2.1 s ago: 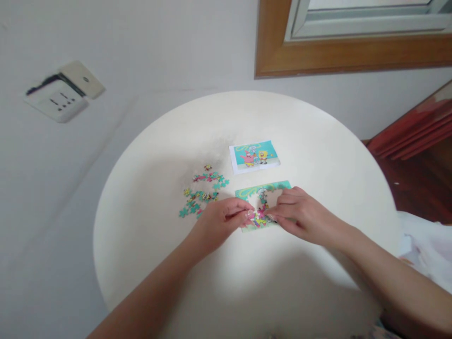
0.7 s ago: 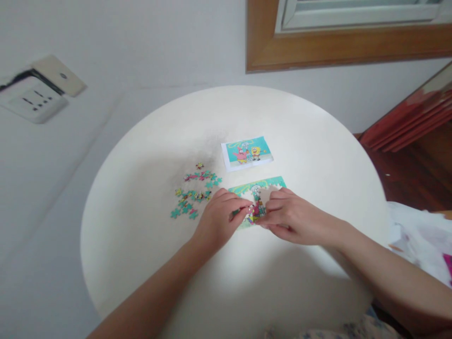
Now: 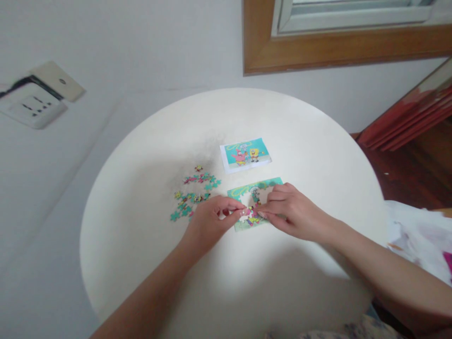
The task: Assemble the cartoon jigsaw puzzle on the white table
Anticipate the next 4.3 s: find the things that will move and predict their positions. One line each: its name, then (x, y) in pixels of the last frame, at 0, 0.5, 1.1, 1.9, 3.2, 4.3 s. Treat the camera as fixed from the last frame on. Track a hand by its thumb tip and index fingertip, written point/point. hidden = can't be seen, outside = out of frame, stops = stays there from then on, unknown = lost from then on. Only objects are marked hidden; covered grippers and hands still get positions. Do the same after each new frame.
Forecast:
left hand: (242, 212)/(243, 211) (246, 216)/(250, 215) (248, 221)/(241, 213) (246, 213)/(245, 213) (238, 208)/(239, 210) (245, 211)/(242, 213)
right hand: (264, 216)/(255, 215) (258, 213)/(258, 215) (253, 208)/(255, 211) (254, 203)/(255, 209) (259, 212)/(253, 214) (264, 229)/(255, 230)

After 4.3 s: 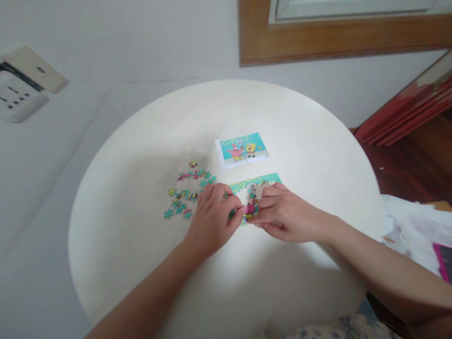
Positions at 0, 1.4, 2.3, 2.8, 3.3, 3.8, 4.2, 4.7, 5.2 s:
left hand: (241, 208)/(238, 210) (228, 202)/(232, 199) (168, 194)/(173, 191) (180, 216)/(179, 213) (167, 202)/(174, 198) (168, 202)/(170, 193) (167, 198)/(170, 190) (175, 194)/(176, 192) (175, 193)/(178, 189)
right hand: (260, 226)/(251, 227) (260, 214)/(246, 214) (270, 200)/(257, 204) (267, 200)/(255, 206) (273, 193)/(261, 197) (273, 192)/(260, 196) (272, 193)/(260, 198) stops

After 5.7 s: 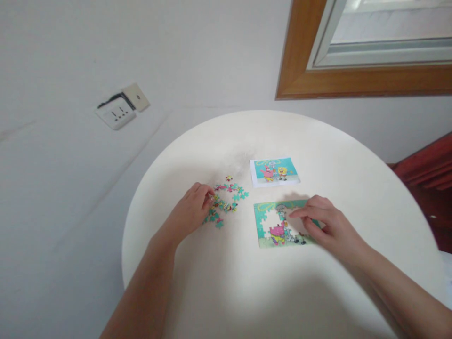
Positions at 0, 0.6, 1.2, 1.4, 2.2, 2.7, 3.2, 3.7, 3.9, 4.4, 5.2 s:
left hand: (211, 199)/(213, 198) (212, 200)/(215, 197) (212, 202)/(217, 197) (214, 202)/(217, 201) (217, 191)/(216, 185) (214, 193)/(221, 189) (221, 197)/(217, 195) (220, 197)/(219, 198) (220, 197)/(219, 194) (218, 196)/(217, 191) (207, 198)/(210, 196)
right hand: (306, 217)/(293, 220) (306, 217)/(293, 221) (304, 217)/(292, 220) (306, 218)/(292, 220) (305, 219)/(291, 221) (305, 218)/(291, 221) (305, 217)/(293, 222) (313, 207)/(300, 209) (315, 206)/(301, 208) (314, 208)/(300, 209) (312, 209)/(299, 211)

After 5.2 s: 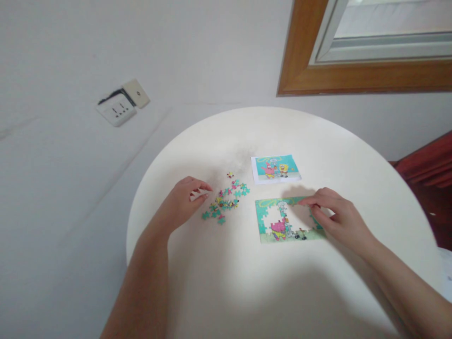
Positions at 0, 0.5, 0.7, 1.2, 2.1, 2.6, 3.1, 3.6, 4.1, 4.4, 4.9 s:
yellow and black jigsaw piece: (230, 204) (230, 204) (229, 206) (231, 207) (228, 214) (229, 213) (236, 210) (241, 211) (242, 211) (239, 214) (238, 214)
left hand: (209, 195)/(211, 193) (225, 208)/(231, 202) (227, 210)/(230, 208) (235, 208)/(232, 202) (227, 214)/(228, 212) (231, 214)/(229, 211) (238, 211)/(235, 210) (243, 215)/(238, 217) (237, 210)/(239, 215) (237, 211)/(233, 213) (204, 185)/(213, 181)

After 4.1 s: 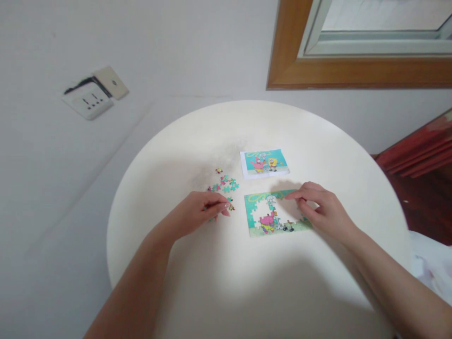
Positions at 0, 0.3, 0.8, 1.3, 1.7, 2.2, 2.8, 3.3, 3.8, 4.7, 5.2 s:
pink and teal jigsaw piece: hidden hidden (209, 191) (209, 191) (210, 188) (206, 184) (244, 199) (262, 200) (264, 199) (266, 207) (266, 207)
left hand: (226, 207)/(228, 212) (225, 208)/(222, 210) (191, 183)/(201, 178) (194, 186)/(203, 184) (200, 186)/(206, 185) (202, 185)/(205, 187) (245, 204)/(248, 198) (262, 209)/(260, 191) (257, 206)/(260, 194) (253, 221)/(270, 222) (254, 221)/(271, 222)
right hand: (300, 200)/(287, 201) (301, 200)/(287, 201) (294, 203)/(280, 197) (231, 193)/(223, 191) (214, 192)/(214, 188) (208, 188)/(214, 188) (263, 199)/(247, 205) (275, 198)/(266, 200) (269, 199)/(270, 203) (268, 206)/(269, 205) (267, 210)/(268, 206)

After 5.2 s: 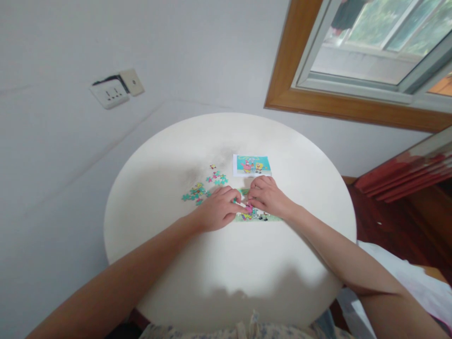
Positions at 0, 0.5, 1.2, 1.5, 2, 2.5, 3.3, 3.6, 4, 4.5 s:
left hand: (235, 210)/(249, 213) (234, 210)/(249, 213) (234, 211)/(248, 213) (235, 210)/(248, 213) (234, 206)/(247, 206) (194, 182)/(196, 182) (198, 187)/(201, 184) (195, 193)/(198, 188) (209, 180)/(213, 175) (210, 180)/(216, 176)
right hand: (247, 203)/(249, 200) (255, 198)/(251, 197) (252, 203)/(252, 205) (252, 203)/(250, 204) (255, 197)/(252, 198) (268, 177)/(263, 186) (265, 180)/(261, 189) stops

